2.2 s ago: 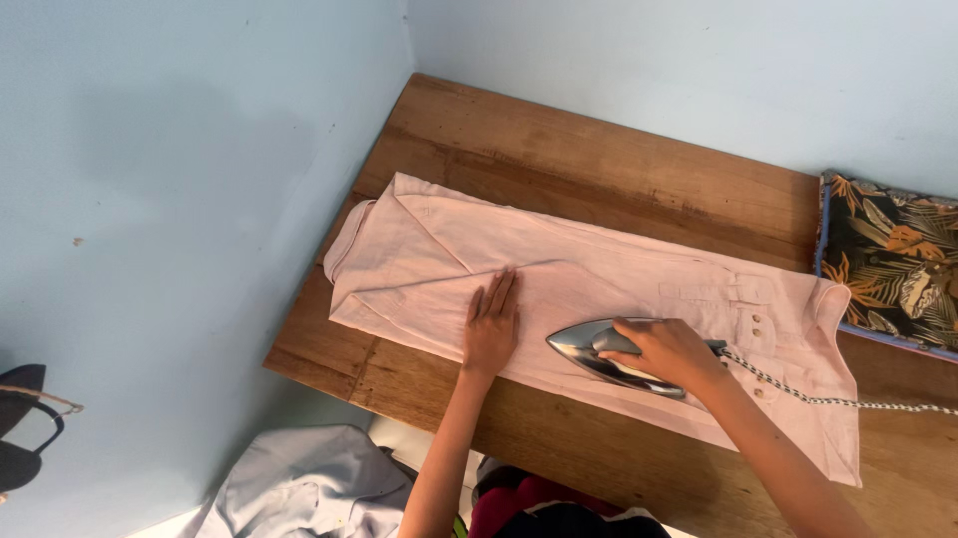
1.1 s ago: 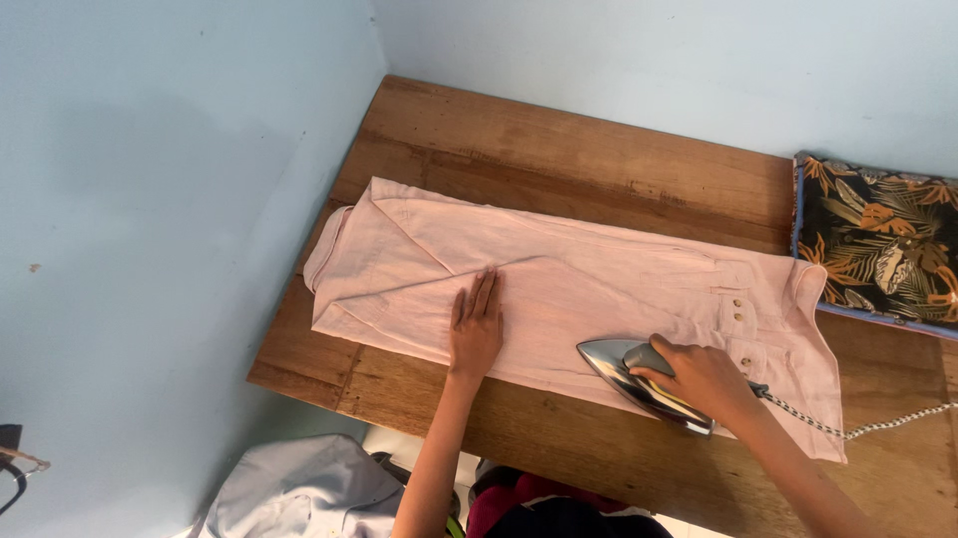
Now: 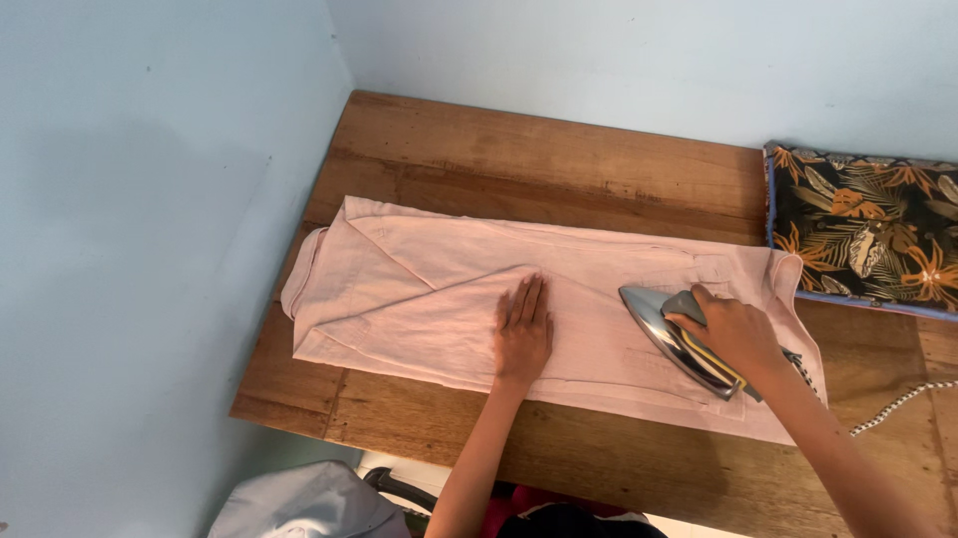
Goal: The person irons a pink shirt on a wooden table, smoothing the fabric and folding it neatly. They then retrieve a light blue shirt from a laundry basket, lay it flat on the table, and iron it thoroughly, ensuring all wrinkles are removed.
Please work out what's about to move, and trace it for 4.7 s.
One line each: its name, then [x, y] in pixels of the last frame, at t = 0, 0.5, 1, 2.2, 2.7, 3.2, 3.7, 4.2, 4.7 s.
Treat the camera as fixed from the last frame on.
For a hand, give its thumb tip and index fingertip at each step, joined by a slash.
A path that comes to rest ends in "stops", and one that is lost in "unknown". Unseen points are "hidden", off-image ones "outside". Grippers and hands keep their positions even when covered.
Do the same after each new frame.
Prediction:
clothes iron: [683, 339] [644, 322] [649, 315] [761, 402] [946, 411] [933, 413] [910, 413] stops
pink button-up shirt: [551, 314] [551, 314] [551, 314] [551, 314] [551, 314] [551, 314] [551, 314] [532, 316] [495, 309]
left hand: [550, 314]/[542, 280] [548, 315]/[541, 282] [546, 316]/[539, 283] [622, 351]/[623, 310] [795, 409]/[815, 368] [794, 420]/[815, 378] [592, 344]/[594, 305] [600, 349]/[599, 308] [604, 318]/[602, 308]
right hand: [669, 317]/[697, 294] [632, 326]/[644, 292] [636, 316]/[651, 285] [800, 385]/[841, 395] outside outside [743, 348]/[809, 341] [710, 336]/[752, 320] [607, 354]/[621, 293]

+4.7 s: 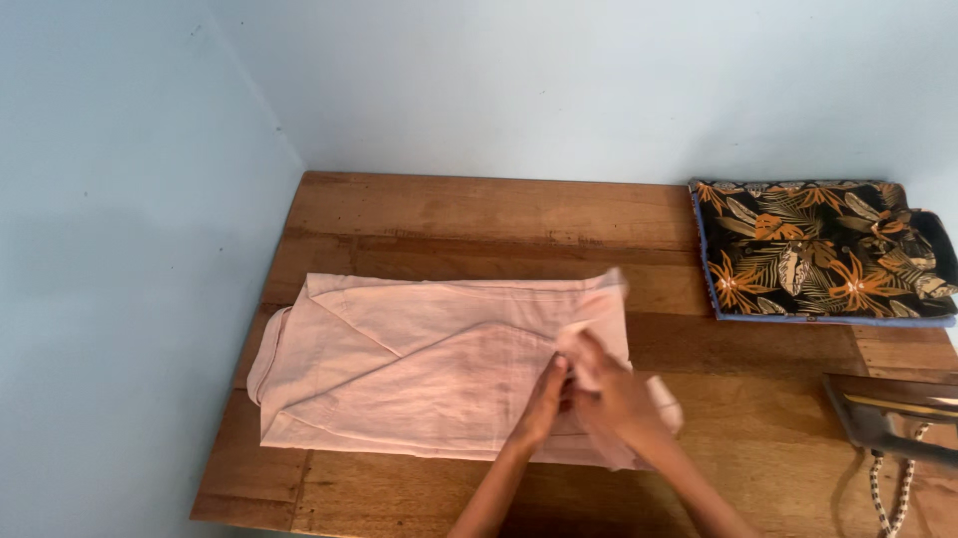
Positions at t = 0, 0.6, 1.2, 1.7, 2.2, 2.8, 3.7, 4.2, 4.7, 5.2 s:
pink button-up shirt: [457, 366] [444, 372] [451, 379] [496, 382] [481, 382] [484, 382] [489, 379] [502, 374] [496, 371] [493, 362]
left hand: [565, 360]/[567, 349] [541, 359]/[532, 335] [447, 368]/[438, 348] [492, 350]/[488, 356] [419, 365]/[415, 377] [393, 323]/[372, 304] [490, 329]/[476, 297] [404, 367]/[366, 347] [412, 346]/[399, 314] [436, 351]/[389, 320]
right hand: [575, 395]/[579, 333] [599, 424]/[603, 372] [603, 440]/[561, 405] [636, 461]/[608, 416] [596, 457]/[554, 422] [530, 329]/[540, 292] [512, 325]/[514, 289] [559, 314]/[561, 282] [456, 330]/[434, 284] [441, 303]/[431, 301]

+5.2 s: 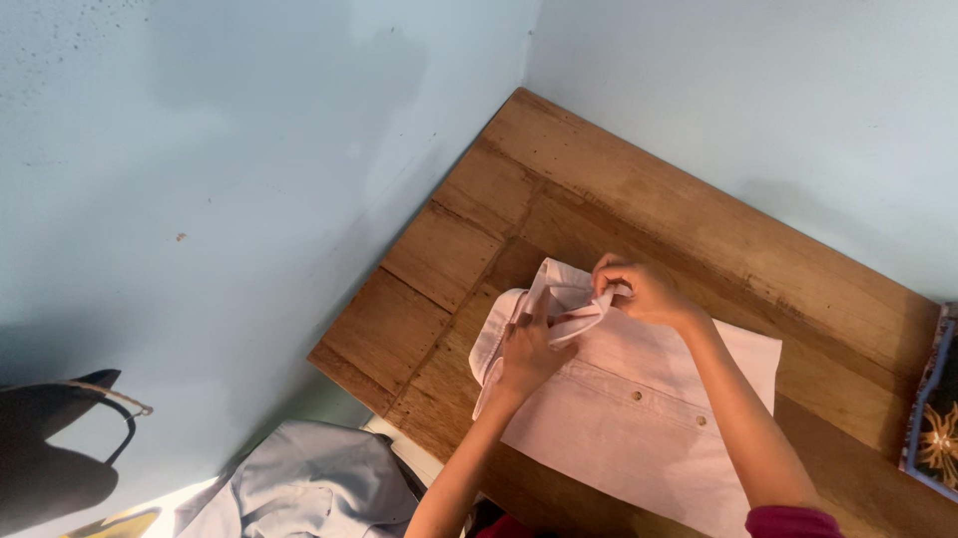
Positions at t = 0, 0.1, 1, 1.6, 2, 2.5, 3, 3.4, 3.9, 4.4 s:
pink button-up shirt: [632, 392] [632, 390] [634, 395] [634, 397] [625, 397] [649, 400] [715, 407] [705, 410] [710, 412] [714, 424]
left hand: [575, 346]/[545, 291] [575, 336]/[561, 318] [550, 328]/[534, 315] [550, 367]/[545, 334] [536, 357]/[528, 319] [566, 372]/[551, 326] [550, 381]/[541, 355] [541, 388]/[547, 378] [589, 381]/[569, 332] [662, 399]/[659, 353]
right hand: [609, 304]/[601, 297] [588, 304]/[582, 277] [568, 283]/[579, 272] [665, 358]/[675, 335] [710, 426]/[728, 404] [752, 433]/[772, 422] [589, 453]/[607, 407] [629, 411]/[626, 405] [589, 448]/[587, 416] [698, 427]/[732, 393]

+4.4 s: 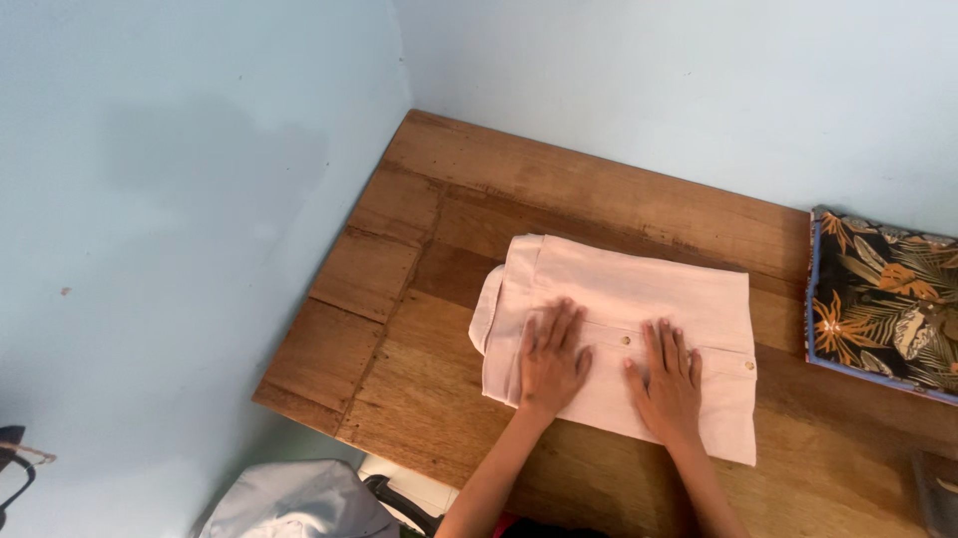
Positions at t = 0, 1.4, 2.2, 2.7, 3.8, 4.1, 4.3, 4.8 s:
clothes iron: [939, 493] [939, 493] [906, 396] [628, 285] [613, 292] [616, 298] [620, 288] [622, 281]
left hand: [590, 347]/[579, 307] [593, 353]/[588, 313] [613, 341]/[618, 307] [521, 303]/[530, 282] [538, 309]/[532, 307] stops
right hand: [628, 365]/[649, 326] [780, 431]/[810, 415] [909, 411]/[946, 422] [615, 282]/[639, 257] [610, 300]/[616, 268] [607, 311]/[615, 277] [604, 282]/[625, 250] [606, 275]/[628, 242]

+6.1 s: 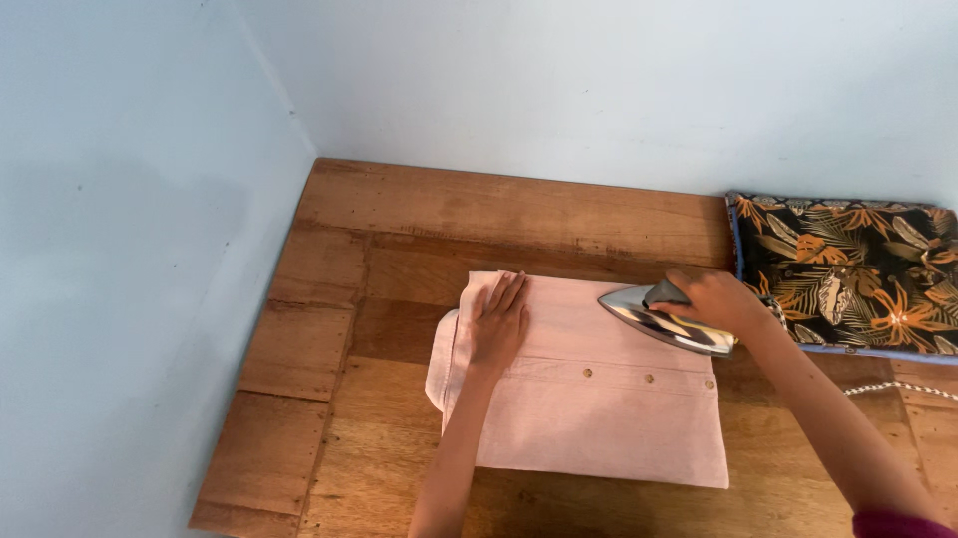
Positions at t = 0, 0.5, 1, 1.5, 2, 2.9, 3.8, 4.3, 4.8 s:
clothes iron: [669, 315] [602, 403] [556, 416] [558, 428] [591, 430] [684, 444] [904, 441] [919, 454] [919, 454]
left hand: [526, 307]/[525, 280] [478, 351]/[481, 326] [485, 371]/[474, 336] [483, 368]/[475, 340] [481, 366]/[474, 346] [517, 386]/[525, 353] [660, 434]/[681, 408] [650, 471]/[683, 430] [520, 426]/[553, 402]
right hand: [653, 310]/[672, 275] [595, 399]/[618, 363] [540, 424]/[559, 379] [544, 439]/[558, 390] [575, 429]/[596, 386] [668, 435]/[699, 399] [923, 443]/[928, 450] [956, 509]/outside [684, 473]/[643, 431]

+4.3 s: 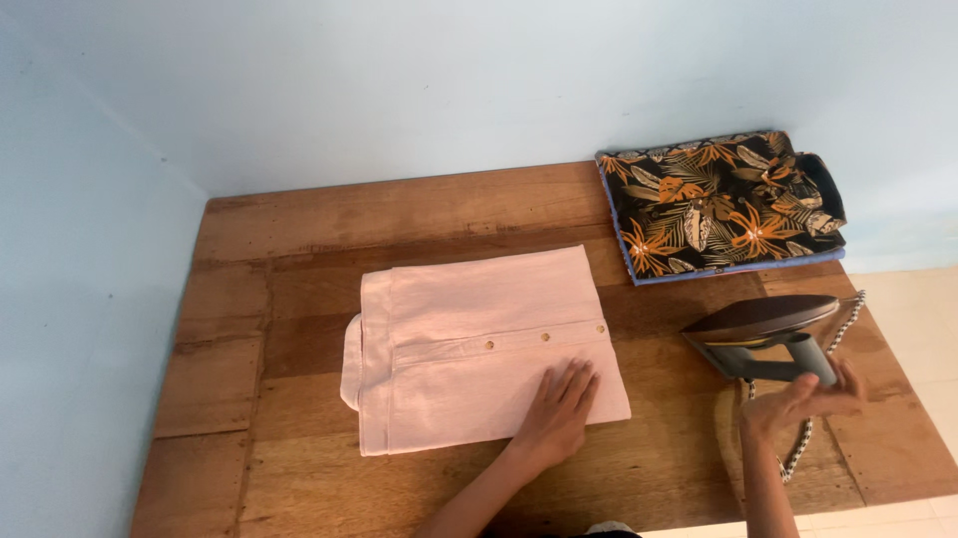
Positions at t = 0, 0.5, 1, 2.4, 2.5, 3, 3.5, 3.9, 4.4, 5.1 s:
clothes iron: [763, 341] [763, 341] [763, 341] [763, 341] [763, 341] [660, 285] [471, 309] [439, 326] [431, 317] [441, 317]
pink button-up shirt: [485, 348] [485, 348] [523, 378] [496, 365] stops
left hand: [574, 420]/[594, 375] [451, 409]/[472, 377] [411, 430]/[425, 390] [569, 318]/[557, 282] [607, 328]/[598, 290] [471, 304]/[470, 281] [374, 331]/[362, 315] [376, 323]/[372, 317] stops
right hand: [812, 381]/[831, 376] [601, 412]/[556, 384] [672, 358]/[670, 338] [779, 370]/[827, 376] [826, 380]/[877, 396] [670, 290]/[698, 279] [476, 307]/[498, 272] [429, 327]/[446, 296] [424, 324]/[436, 292] [440, 327]/[451, 299]

